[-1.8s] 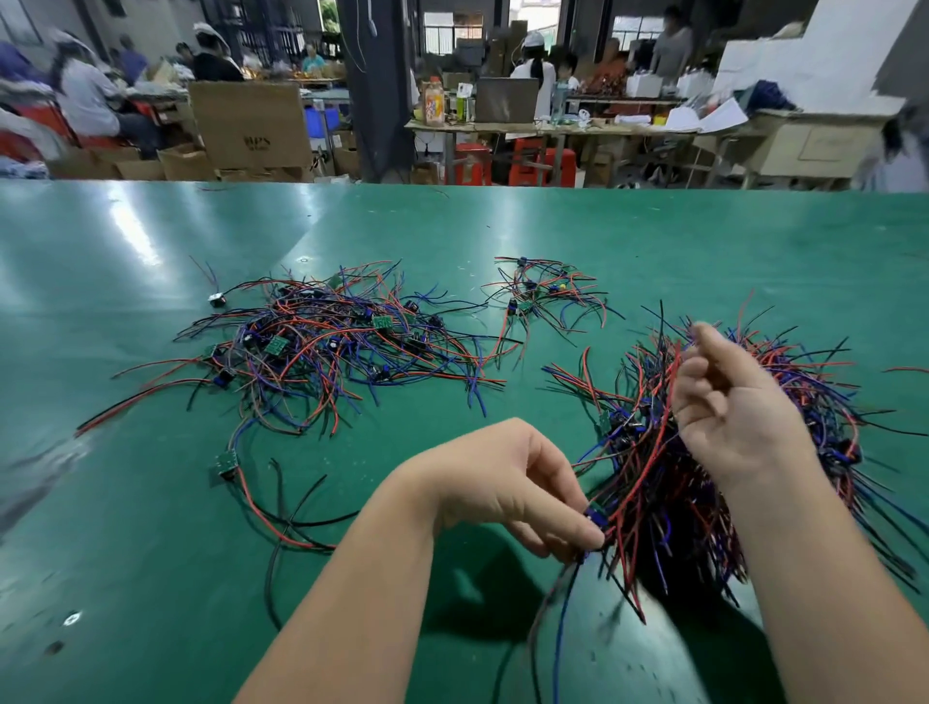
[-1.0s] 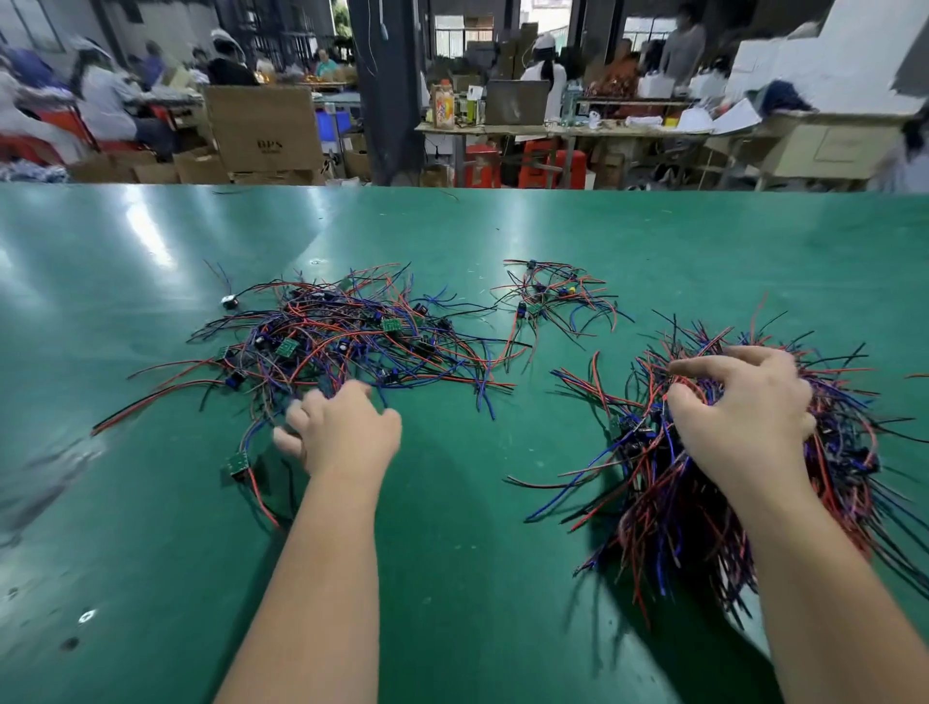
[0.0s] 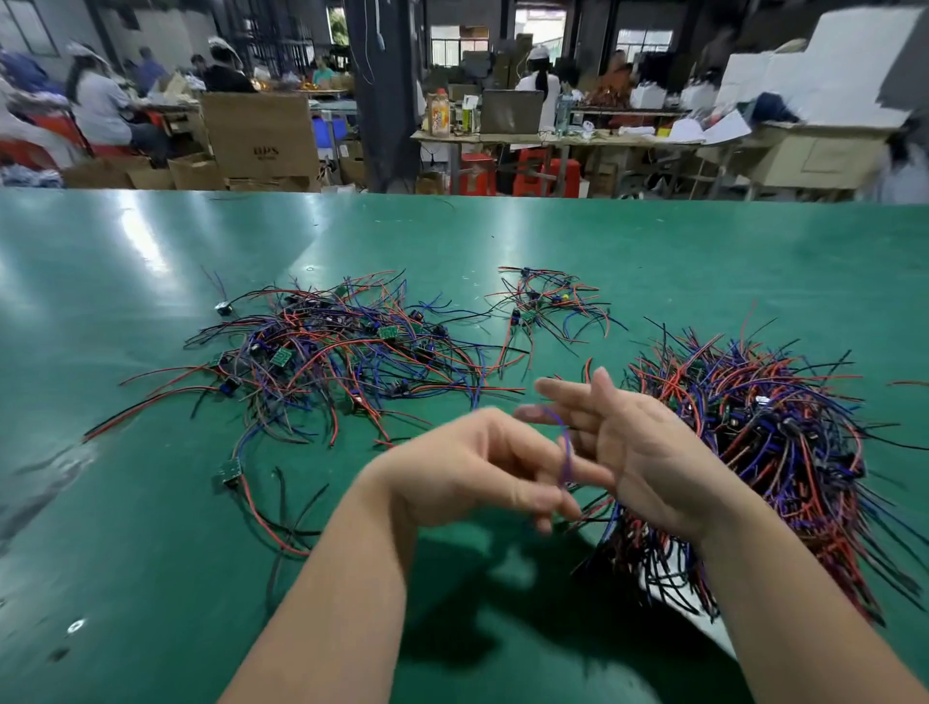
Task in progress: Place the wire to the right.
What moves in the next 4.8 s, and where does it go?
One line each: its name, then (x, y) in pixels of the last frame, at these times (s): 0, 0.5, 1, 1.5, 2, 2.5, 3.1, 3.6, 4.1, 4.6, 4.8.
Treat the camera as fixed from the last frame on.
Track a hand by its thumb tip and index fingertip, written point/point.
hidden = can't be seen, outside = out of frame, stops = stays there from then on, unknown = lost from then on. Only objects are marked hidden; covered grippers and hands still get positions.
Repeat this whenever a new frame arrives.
small circuit board with colored wires: (563, 462) (580, 367) (549, 385) (590, 412) (637, 368) (592, 426) (596, 434) (603, 519) (574, 413) (598, 441) (596, 491)
left hand: (560, 499)/(600, 484) (528, 370)/(557, 398) (525, 367)/(545, 358) (574, 427)/(595, 384) (543, 399)/(534, 479) (600, 423)/(596, 438) (606, 445)/(581, 444) (612, 516)/(638, 505) (616, 431)/(565, 409) (612, 459)/(602, 452) (608, 501)/(598, 491)
right hand: (585, 379)/(532, 395) (624, 377)/(619, 340) (573, 380)/(561, 403) (588, 391)/(583, 379) (650, 365)/(639, 359) (586, 387)/(583, 407) (602, 395)/(596, 392) (733, 350)/(697, 351) (585, 396)/(568, 393) (588, 417)/(594, 418) (653, 364)/(659, 373)

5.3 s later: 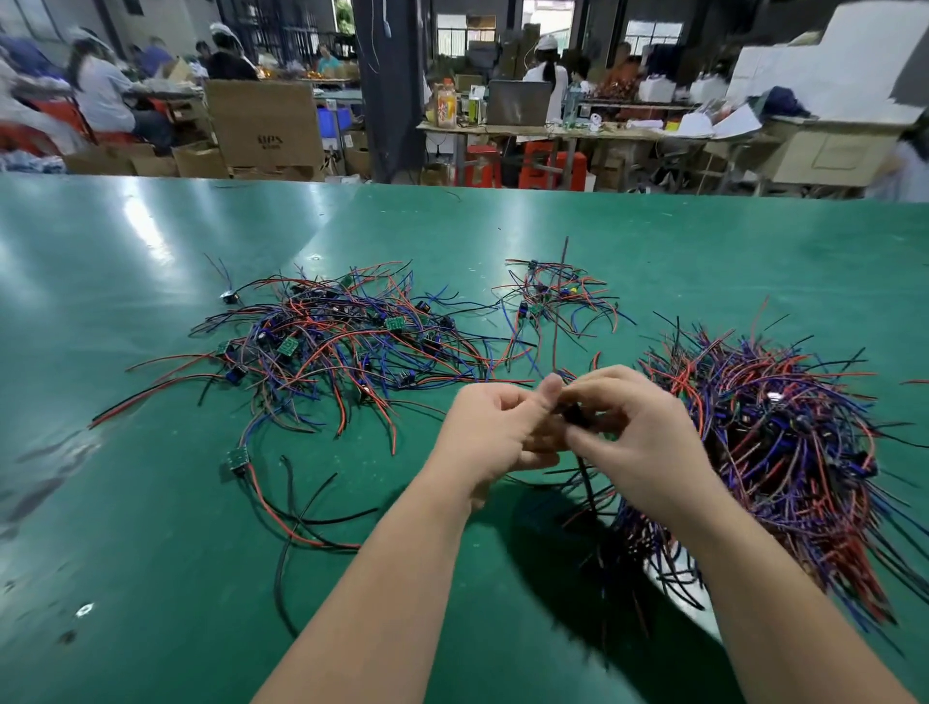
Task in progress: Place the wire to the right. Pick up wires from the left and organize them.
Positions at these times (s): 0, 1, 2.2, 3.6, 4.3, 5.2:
small circuit board with colored wires: hidden (584, 426) (448, 309) (624, 286) hidden hidden
small circuit board with colored wires: hidden hidden (524, 431) (524, 431) (513, 444) (542, 405)
left hand: (567, 375)/(565, 413) (567, 455)/(601, 429) (459, 315)/(488, 285) (480, 363)/(482, 401) (496, 423)/(475, 452) (558, 421)/(547, 373)
right hand: (549, 428)/(546, 397) (629, 350)/(563, 363) (543, 465)/(519, 460) (685, 249)/(667, 267) (520, 455)/(507, 437) (546, 404)/(543, 391)

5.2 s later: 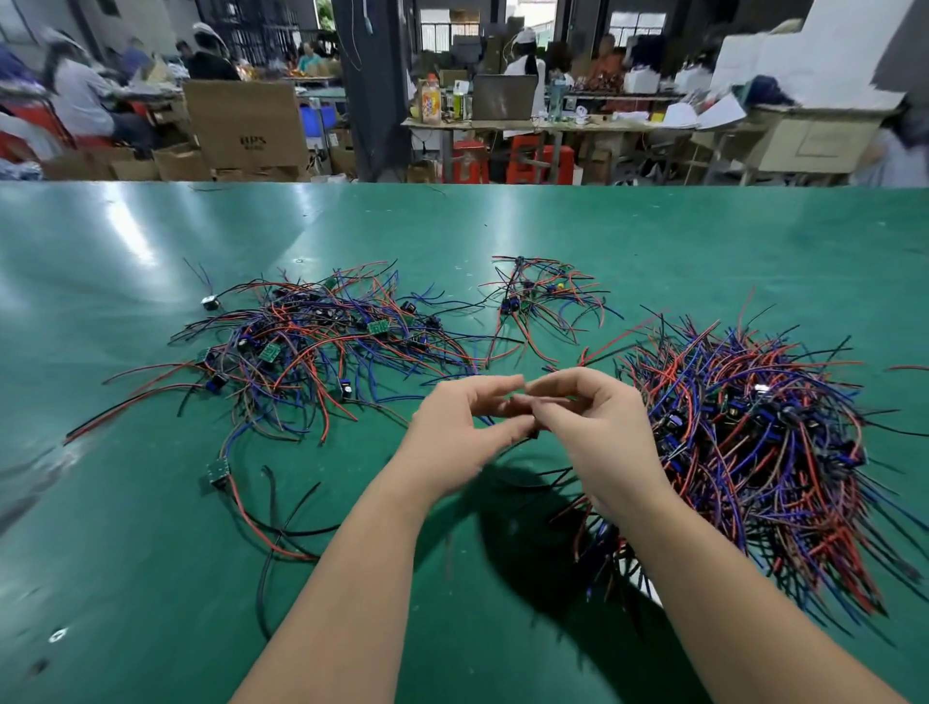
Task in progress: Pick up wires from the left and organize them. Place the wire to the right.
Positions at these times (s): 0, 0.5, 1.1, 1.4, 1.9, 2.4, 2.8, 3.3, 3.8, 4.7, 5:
small circuit board with colored wires: (525, 406) (529, 378) (546, 398) (551, 430) (549, 407) (560, 361) (615, 384) (604, 484) (555, 398) hidden hidden
small circuit board with colored wires: hidden hidden hidden hidden hidden hidden hidden hidden hidden (351, 329) (524, 402)
left hand: (544, 422)/(532, 373) (540, 397)/(524, 355) (555, 396)/(555, 407) (560, 433)/(559, 437) (554, 410)/(563, 386) (565, 376)/(541, 371) (556, 396)/(567, 377) (614, 479)/(608, 470) (548, 388)/(553, 406) (352, 322)/(349, 308) (541, 459)/(560, 437)
right hand: (532, 404)/(528, 392) (547, 368)/(537, 363) (543, 380)/(542, 379) (589, 352)/(586, 363) (638, 351)/(639, 330) (568, 364)/(554, 349) (605, 345)/(588, 352) (685, 320)/(699, 327) (522, 411)/(524, 381) (600, 371)/(585, 370) (556, 363)/(521, 370)

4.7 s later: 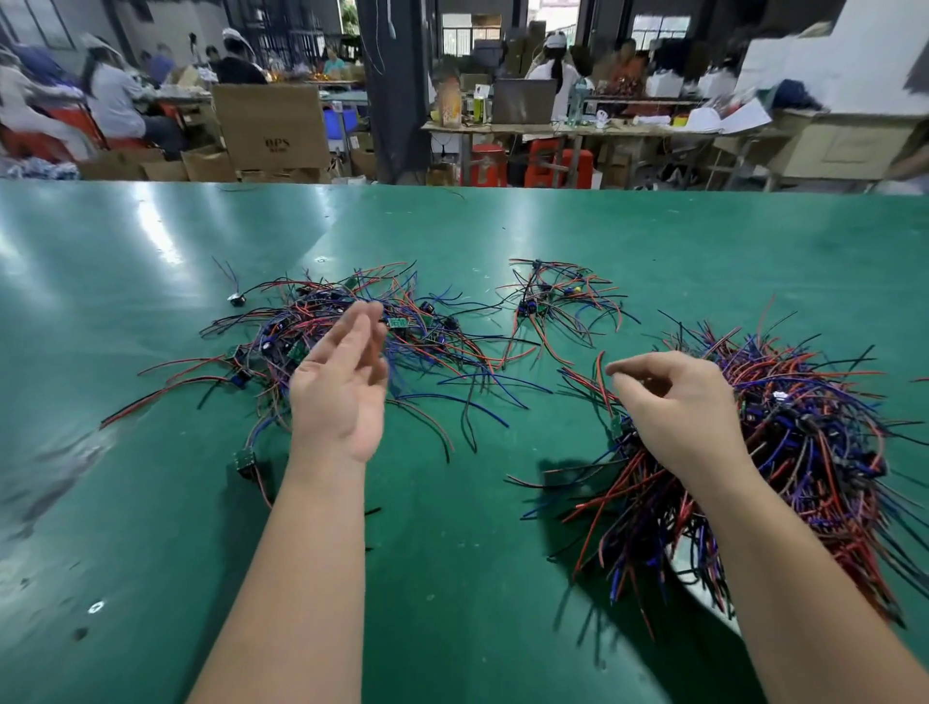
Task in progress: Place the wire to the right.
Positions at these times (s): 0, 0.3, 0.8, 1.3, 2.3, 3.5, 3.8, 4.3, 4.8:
small circuit board with colored wires: (374, 327) (541, 401) (559, 352) (524, 345) (572, 421) (626, 357) (646, 359) (571, 396) (576, 403)
left hand: (376, 320)/(373, 306) (555, 457)/(575, 435) (523, 371)/(553, 378) (517, 356)/(529, 320) (580, 405)/(566, 404) (561, 426)/(609, 409) (458, 321)/(502, 342) (590, 412)/(583, 409) (598, 414)/(582, 410)
right hand: (616, 374)/(601, 373) (573, 365)/(537, 371) (578, 390)/(567, 354) (553, 400)/(531, 402) (568, 381)/(559, 388) (631, 335)/(611, 343) (646, 330)/(624, 341) (573, 384)/(561, 401) (700, 333)/(676, 339)

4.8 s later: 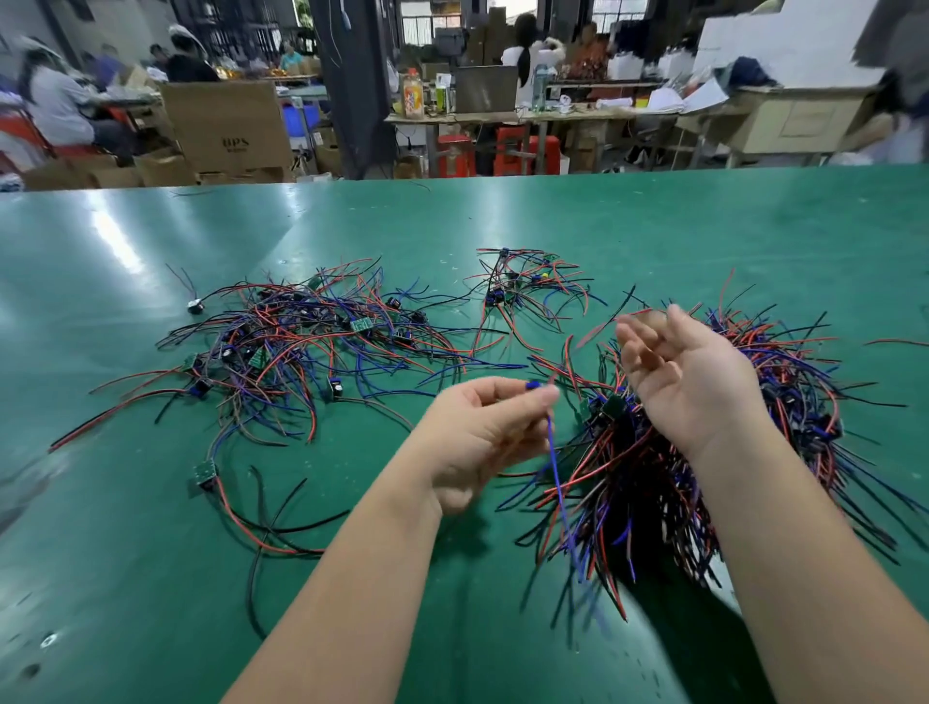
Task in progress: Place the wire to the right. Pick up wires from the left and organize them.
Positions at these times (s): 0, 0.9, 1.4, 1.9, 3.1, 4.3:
small circuit board with colored wires: hidden hidden (381, 387) (382, 400) (534, 362) (582, 303)
left hand: (560, 400)/(545, 396) (375, 402)/(357, 385) (349, 364)/(339, 343) (390, 389)/(380, 390) (519, 351)/(551, 367) (387, 413)/(402, 386)
right hand: (659, 312)/(636, 319) (625, 349)/(624, 324) (586, 351)/(574, 339) (574, 359)/(561, 348) (548, 354)/(542, 322) (527, 352)/(524, 350)

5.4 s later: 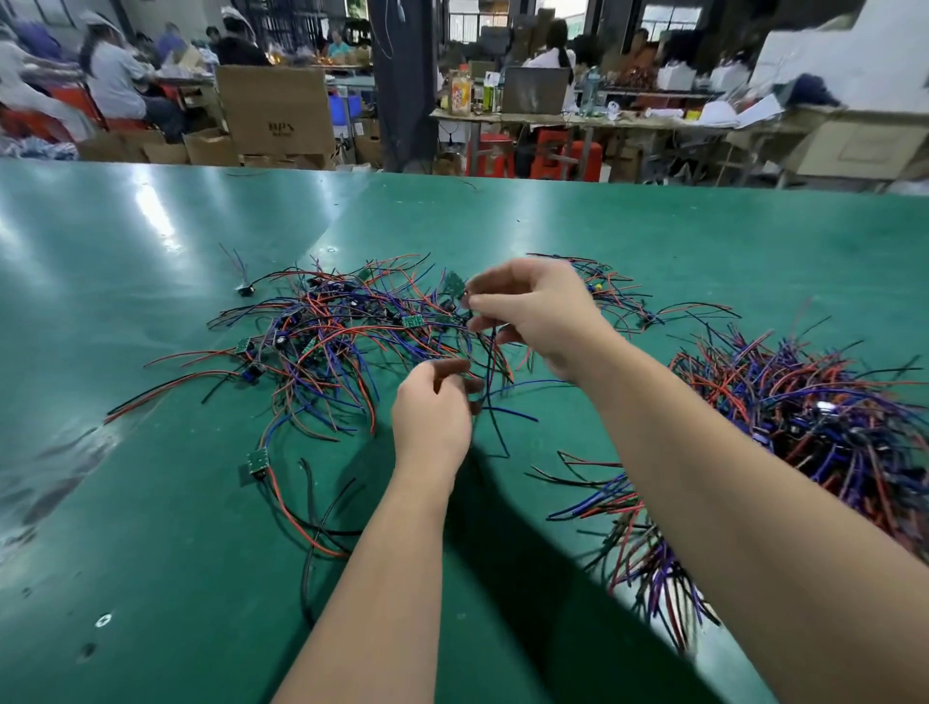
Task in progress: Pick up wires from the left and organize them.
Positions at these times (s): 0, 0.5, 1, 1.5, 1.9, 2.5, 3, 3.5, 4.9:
small circuit board with colored wires: (454, 287) (556, 338) (539, 361) (531, 351) (504, 330) (608, 396) (619, 411) (601, 419) (628, 367)
loose blue wire: hidden (485, 564) (506, 590) stops
left hand: (449, 376)/(473, 365) (527, 339)/(531, 323) (555, 380)/(535, 319) (522, 347)/(527, 318) (498, 329)/(475, 323) (606, 383)/(621, 373) (608, 373)/(620, 418) (618, 425)/(623, 436) (633, 430)/(635, 371)
right hand: (472, 305)/(470, 293) (577, 372)/(566, 345) (556, 404)/(553, 365) (551, 390)/(549, 395) (583, 365)/(560, 377) (644, 395)/(609, 351) (618, 378)/(624, 383) (587, 388)/(603, 399) (640, 353)/(631, 351)

